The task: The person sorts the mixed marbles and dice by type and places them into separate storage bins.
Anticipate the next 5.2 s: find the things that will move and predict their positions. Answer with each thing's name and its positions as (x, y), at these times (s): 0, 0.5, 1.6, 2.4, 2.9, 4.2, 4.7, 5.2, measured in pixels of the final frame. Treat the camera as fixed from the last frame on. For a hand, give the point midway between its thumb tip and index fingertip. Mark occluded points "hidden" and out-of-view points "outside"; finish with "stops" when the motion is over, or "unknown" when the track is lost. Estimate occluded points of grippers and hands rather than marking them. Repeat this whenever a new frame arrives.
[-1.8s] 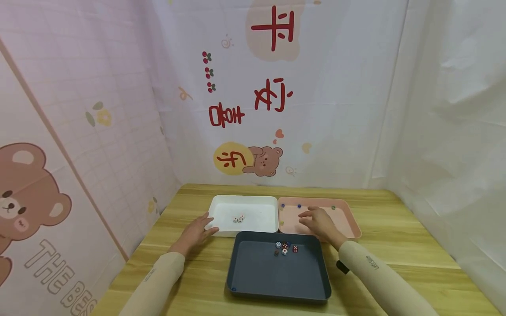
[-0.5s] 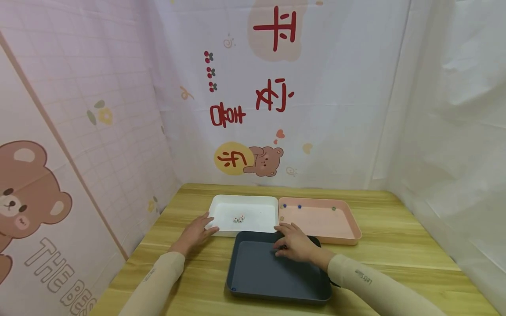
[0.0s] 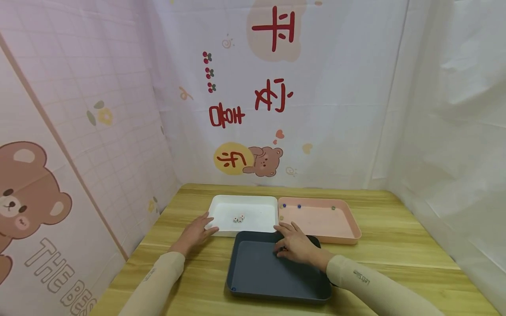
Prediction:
amber glass marble: (275, 253) (276, 245) (299, 222) (310, 221) (315, 222) hidden hidden hidden
right hand: (277, 257) (277, 248) (301, 224) (312, 222) (316, 223) (317, 221) (312, 224) (315, 232)

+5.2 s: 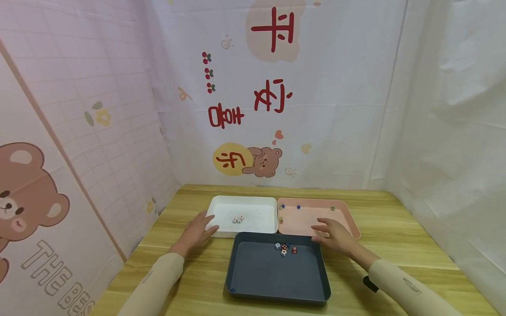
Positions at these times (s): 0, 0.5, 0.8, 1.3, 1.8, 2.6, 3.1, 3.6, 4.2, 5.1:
white die with blue pips: (277, 245) (277, 245) (277, 245) (277, 245) (277, 245) (277, 245) (278, 246) (280, 247) (277, 244) (231, 211)
left hand: (215, 223) (227, 221) (238, 224) (251, 233) (267, 239) (279, 243) (277, 250) (278, 252) (275, 249) (233, 217)
right hand: (314, 232) (319, 243) (318, 250) stops

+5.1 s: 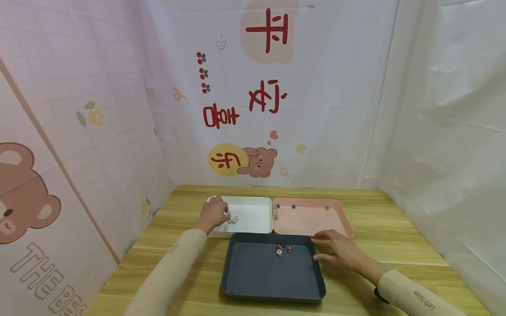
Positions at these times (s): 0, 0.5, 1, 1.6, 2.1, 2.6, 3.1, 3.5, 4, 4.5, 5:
left hand: (228, 217) (223, 218) (225, 220) (223, 216) (232, 213) (247, 216) (256, 221) (261, 226) (264, 231) (268, 234) (271, 239)

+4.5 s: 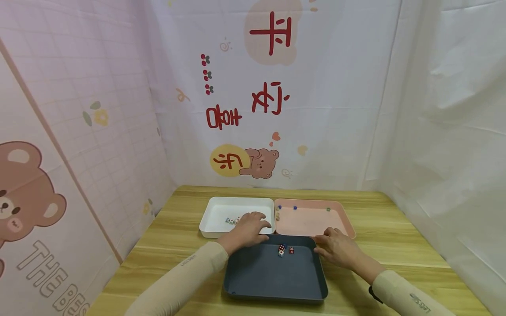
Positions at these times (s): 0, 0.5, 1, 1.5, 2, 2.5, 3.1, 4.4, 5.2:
white die with red pip on top: (281, 253) (281, 253) (281, 253) (281, 253) (280, 255) (279, 257) (269, 239) (224, 209) (222, 219)
left hand: (270, 234) (274, 240) (279, 250) (281, 256) (281, 259) (280, 261) (270, 242) (225, 213) (220, 219)

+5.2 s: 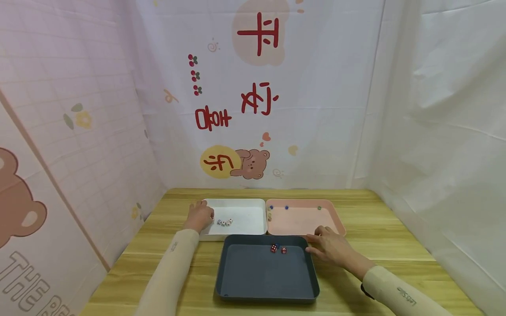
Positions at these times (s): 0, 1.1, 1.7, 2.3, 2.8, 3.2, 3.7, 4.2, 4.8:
left hand: (211, 221) (220, 215) (248, 220) (265, 233) (272, 246) (273, 249) (273, 254) (273, 253) (272, 244)

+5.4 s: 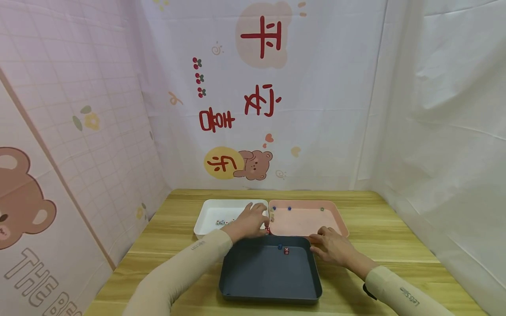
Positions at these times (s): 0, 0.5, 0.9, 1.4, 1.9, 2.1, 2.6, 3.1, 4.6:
red die with white pips: (268, 230) (246, 214) (232, 209) (214, 211) (212, 218) (213, 220) stops
left hand: (268, 232) (248, 217) (232, 213) (213, 215) (211, 221) (212, 223) (212, 217) (225, 216) (276, 237)

